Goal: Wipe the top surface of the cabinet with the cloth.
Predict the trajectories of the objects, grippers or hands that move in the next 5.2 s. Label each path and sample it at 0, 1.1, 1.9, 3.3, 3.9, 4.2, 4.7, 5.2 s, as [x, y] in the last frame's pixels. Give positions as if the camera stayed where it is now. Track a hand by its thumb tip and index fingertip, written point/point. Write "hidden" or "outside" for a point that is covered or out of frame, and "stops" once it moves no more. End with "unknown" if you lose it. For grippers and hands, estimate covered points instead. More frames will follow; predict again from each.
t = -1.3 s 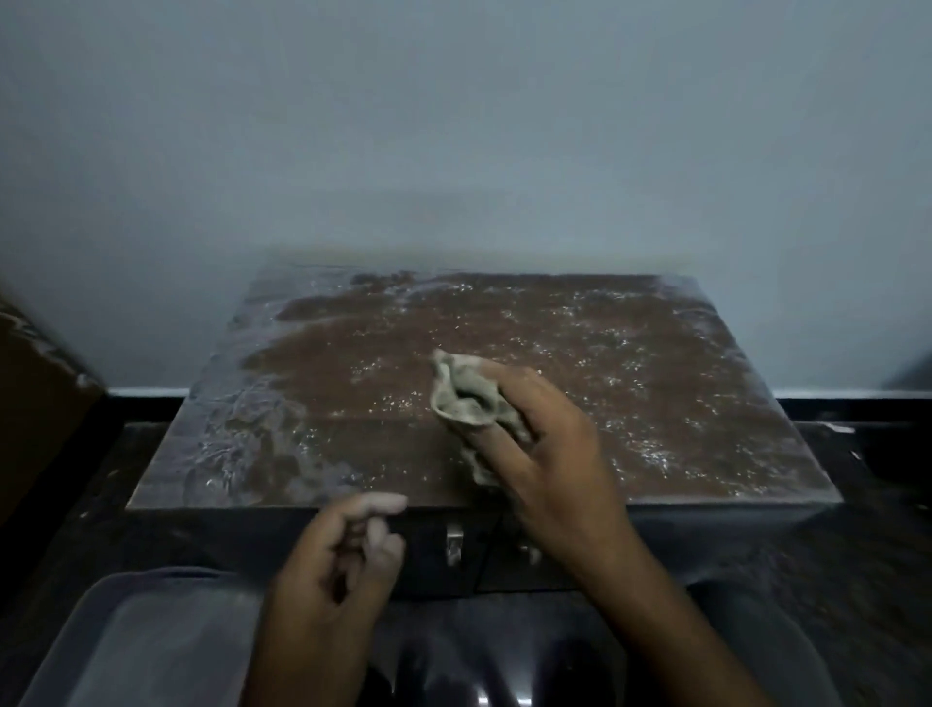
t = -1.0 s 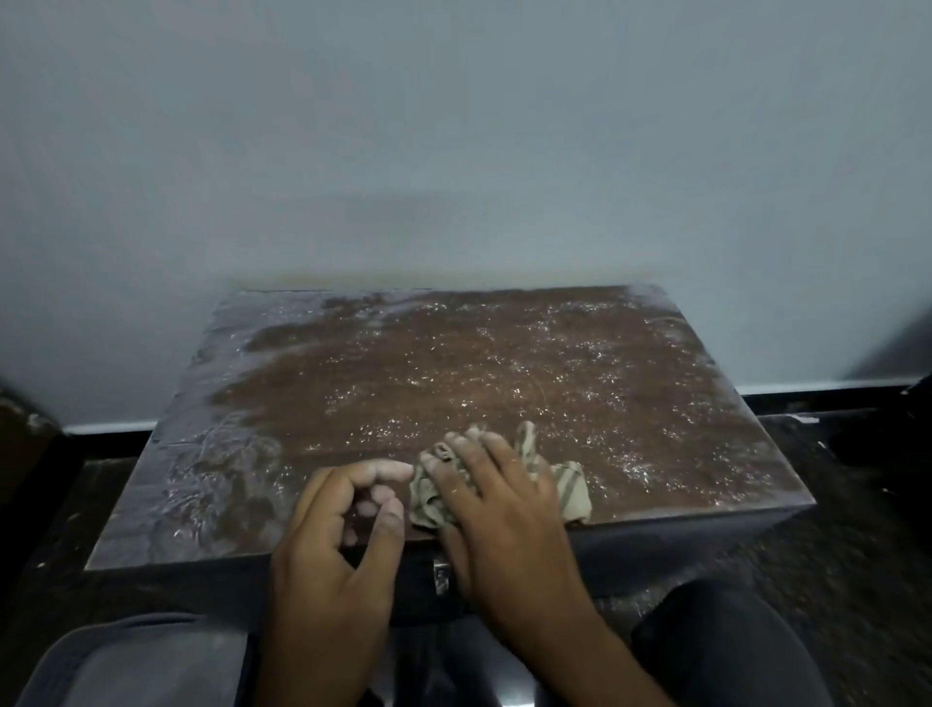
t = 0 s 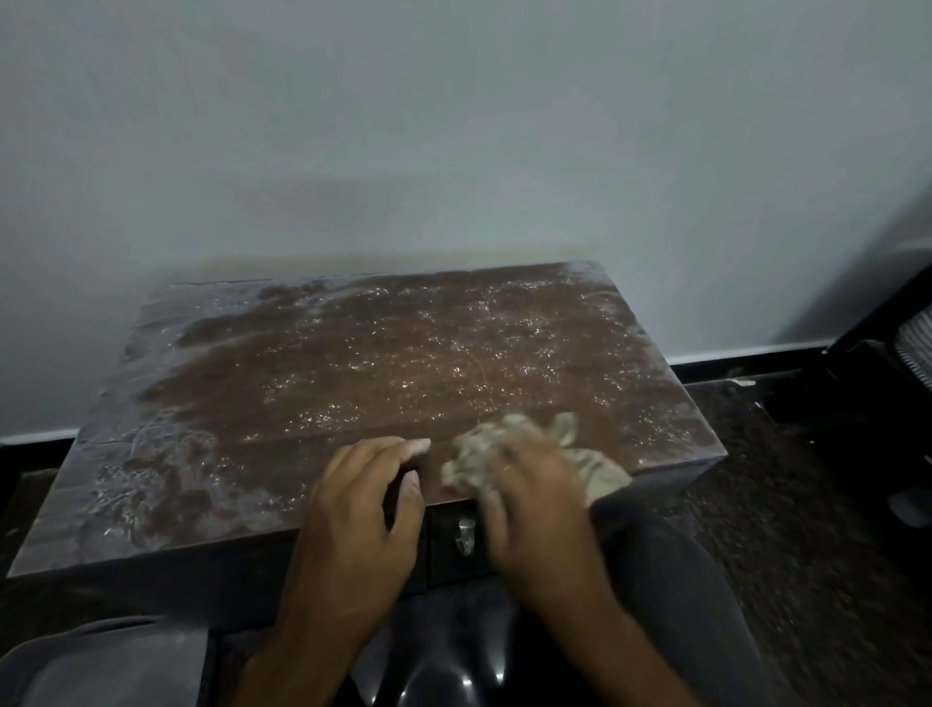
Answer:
striped beige cloth: [527, 459] [686, 425] [650, 372] [661, 430] [641, 388] [616, 339] [623, 404] [581, 414]
left hand: [414, 476]/[432, 446] [590, 451]/[594, 430] [577, 433]/[584, 425] [573, 428]/[583, 408] [592, 390]/[595, 376] [588, 387]/[593, 363] [555, 377]/[563, 353] [506, 381]/[520, 360]
right hand: [491, 491]/[477, 456] [661, 441]/[662, 413] [625, 391]/[624, 360] [632, 459]/[621, 418] [623, 405]/[613, 382] [608, 352]/[603, 333] [585, 427]/[565, 401] [532, 442]/[509, 413]

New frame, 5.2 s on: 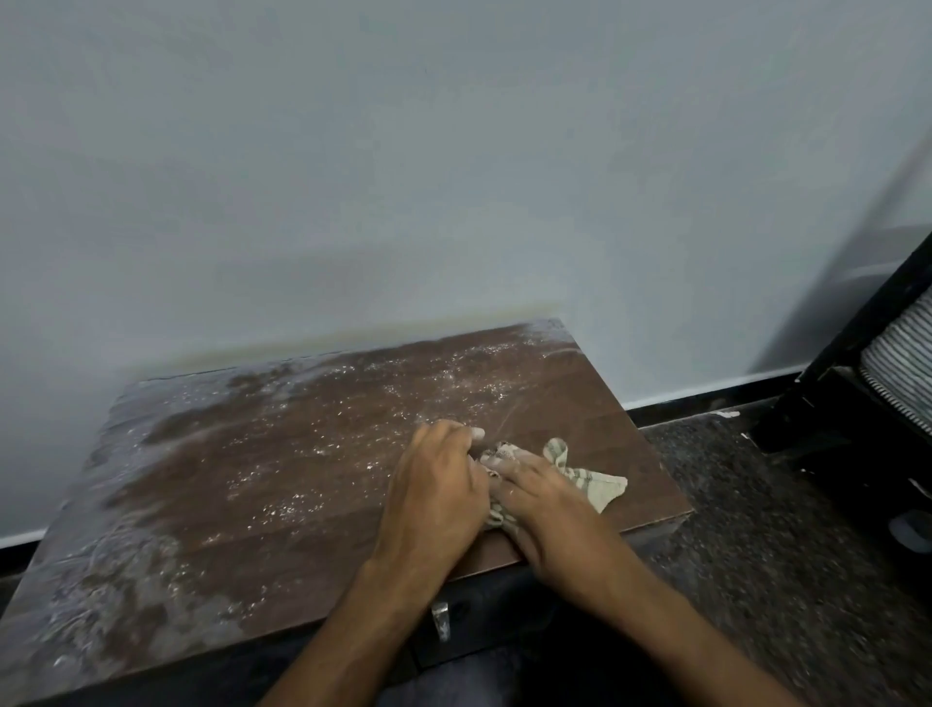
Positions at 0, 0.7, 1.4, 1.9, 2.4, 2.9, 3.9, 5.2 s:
striped beige cloth: [545, 481] [556, 409] [542, 411] [455, 418] [433, 454] [434, 484] [400, 429] [519, 490]
left hand: [466, 457]/[480, 432] [424, 464]/[444, 442] [392, 513]/[412, 500] [347, 499]/[363, 472] [353, 489]/[365, 460] [336, 516]/[357, 496] [266, 528]/[285, 497] [398, 512]/[416, 491]
right hand: [498, 516]/[475, 485] [525, 420]/[512, 399] [512, 424]/[503, 400] [426, 440]/[409, 423] [412, 484]/[385, 460] [406, 517]/[385, 488] [371, 449]/[354, 431] [499, 519]/[473, 483]

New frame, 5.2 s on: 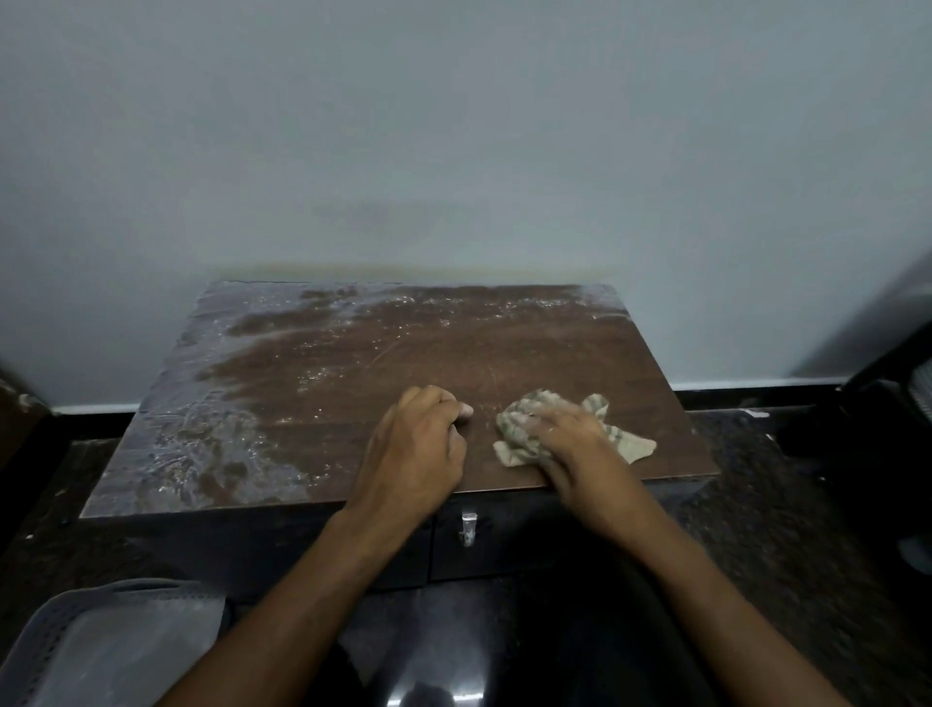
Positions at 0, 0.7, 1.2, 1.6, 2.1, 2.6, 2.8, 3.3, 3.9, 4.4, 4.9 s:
striped beige cloth: [559, 429] [641, 417] [535, 384] [377, 410] [311, 409] [240, 429] [227, 450] [184, 446] [204, 409] [198, 418] [504, 384]
left hand: [451, 426]/[467, 411] [493, 435]/[510, 421] [424, 430]/[438, 405] [295, 432]/[307, 405] [223, 459]/[230, 430] [137, 480]/[147, 450] [106, 495]/[119, 462] [62, 509]/[72, 470] [75, 481]/[88, 450] [84, 468]/[88, 440] [213, 451]/[232, 429]
right hand: [538, 450]/[517, 416] [610, 422]/[605, 394] [502, 396]/[494, 371] [312, 440]/[314, 414] [248, 449]/[254, 420] [186, 479]/[181, 445] [192, 491]/[160, 464] [134, 495]/[108, 466] [170, 433]/[143, 407] [135, 474]/[126, 440] [474, 398]/[474, 381]

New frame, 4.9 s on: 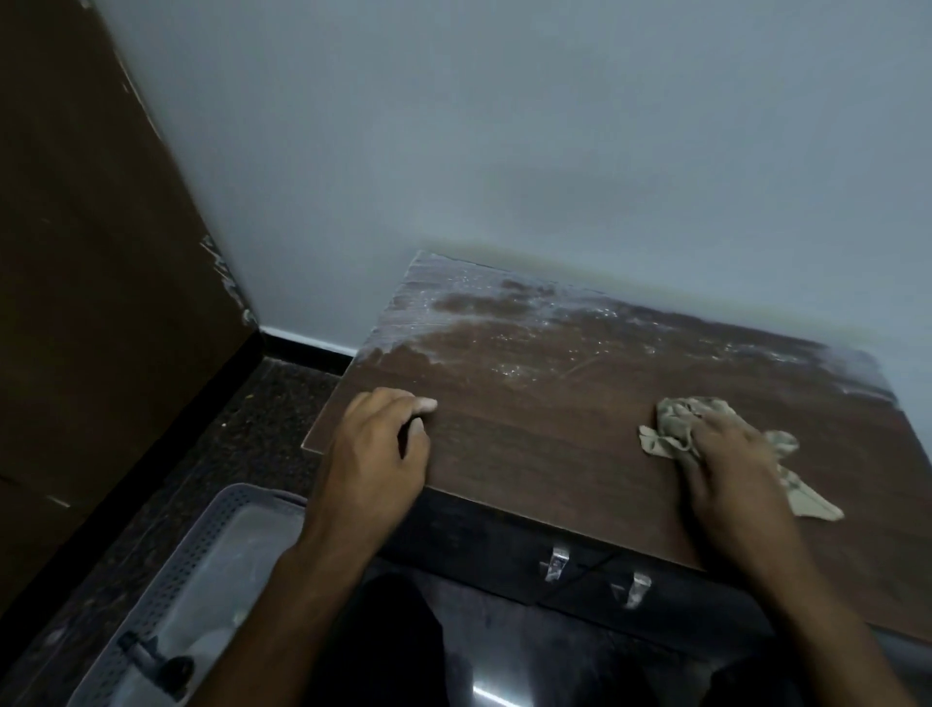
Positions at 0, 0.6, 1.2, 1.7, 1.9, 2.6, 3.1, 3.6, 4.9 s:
striped beige cloth: [719, 443] [736, 453] [802, 501] [811, 540] [927, 494] [793, 408] [708, 400] [549, 379] [654, 410]
left hand: [413, 423]/[431, 406] [523, 442]/[545, 423] [664, 471]/[695, 451] [734, 491]/[757, 472] [736, 481]/[759, 462] [670, 412]/[682, 390] [594, 392]/[606, 362] [472, 387]/[483, 352] [569, 397]/[578, 373]
right hand: [681, 448]/[673, 424] [707, 463]/[682, 432] [772, 512]/[755, 468] [783, 550]/[757, 501] [878, 482]/[866, 456] [748, 401]/[757, 372] [670, 398]/[670, 371] [524, 381]/[512, 352] [632, 423]/[612, 389]

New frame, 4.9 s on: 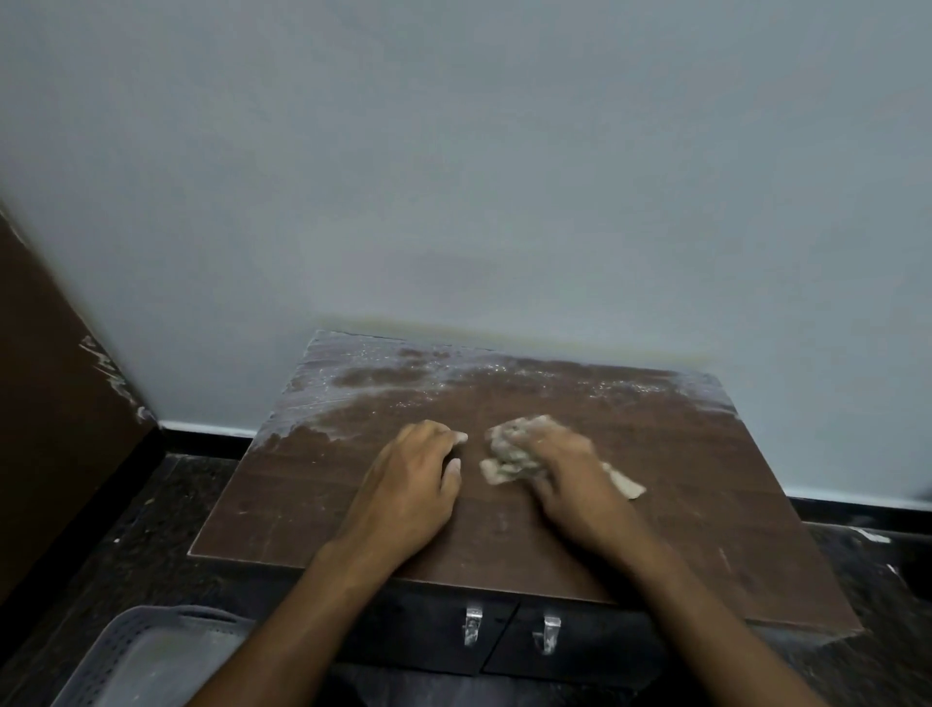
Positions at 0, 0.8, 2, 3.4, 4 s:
striped beige cloth: [542, 453] [524, 422] [322, 415] [357, 401] [317, 389]
left hand: [459, 455]/[467, 431] [305, 456]/[319, 432] [208, 479]/[217, 448] [261, 432]/[263, 404] [250, 395]/[259, 376]
right hand: [524, 469]/[505, 439] [503, 430]/[490, 401] [301, 420]/[289, 388] [334, 413]/[321, 386] [285, 408]/[279, 379]

